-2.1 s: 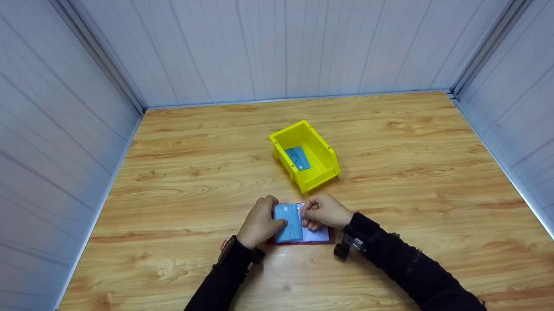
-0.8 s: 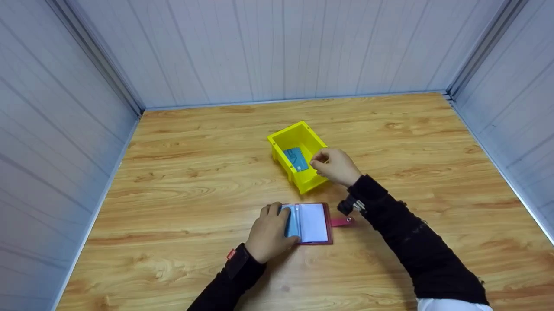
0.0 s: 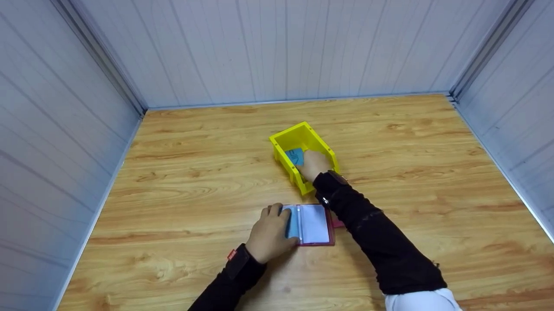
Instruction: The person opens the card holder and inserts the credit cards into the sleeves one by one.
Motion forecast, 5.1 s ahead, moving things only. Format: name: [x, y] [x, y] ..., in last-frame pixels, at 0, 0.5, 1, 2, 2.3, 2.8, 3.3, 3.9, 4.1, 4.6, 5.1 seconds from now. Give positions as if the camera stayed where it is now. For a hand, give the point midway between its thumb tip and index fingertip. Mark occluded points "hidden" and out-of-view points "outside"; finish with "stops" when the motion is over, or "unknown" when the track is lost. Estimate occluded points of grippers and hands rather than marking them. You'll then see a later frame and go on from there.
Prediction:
blue VIP credit card: [296, 158] [295, 158] [295, 159] [309, 158] [318, 167] [316, 198] [317, 207] [315, 210] [315, 211] [315, 212] [310, 212]
left hand: [292, 223] [291, 223] [291, 223] [292, 223] [293, 223] [293, 223] [293, 224] [293, 221] [295, 212] [302, 207] [297, 202]
right hand: [297, 163] [299, 162] [301, 164] [314, 155] [325, 166] [323, 198] [324, 207] [322, 210] stops

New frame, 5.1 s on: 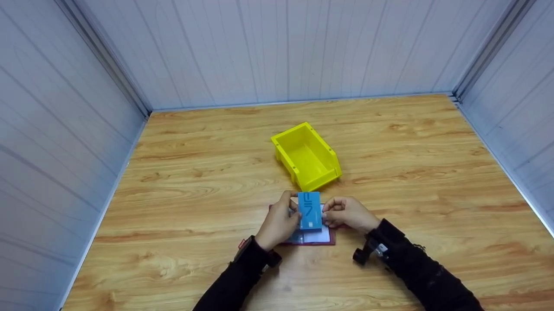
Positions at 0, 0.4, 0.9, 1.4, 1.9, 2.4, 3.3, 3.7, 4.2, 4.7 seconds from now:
red card holder: [304, 234] [304, 232] [305, 226] [307, 226] [308, 226] [312, 225] [303, 226] stops
blue VIP credit card: [310, 211] [298, 210] [292, 215] [294, 217] [295, 220] [299, 223] [312, 222] stops
left hand: [297, 201] [286, 199] [280, 204] [282, 207] [283, 209] [285, 212] [299, 212] [307, 222] [298, 210] [276, 210]
right hand: [320, 213] [324, 213] [329, 221] stops

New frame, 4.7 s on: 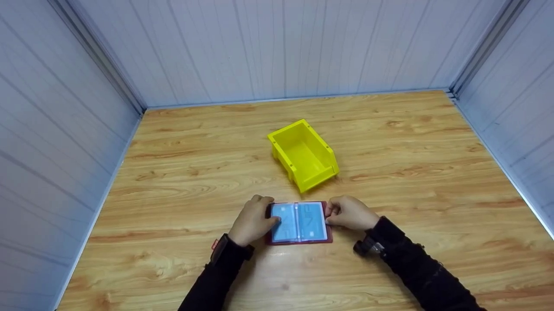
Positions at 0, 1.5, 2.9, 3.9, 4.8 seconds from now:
red card holder: [299, 223] [310, 220] stops
left hand: [274, 208] [307, 214] [306, 223] stops
right hand: [325, 218] [320, 219] [332, 220] [317, 216] [309, 215]

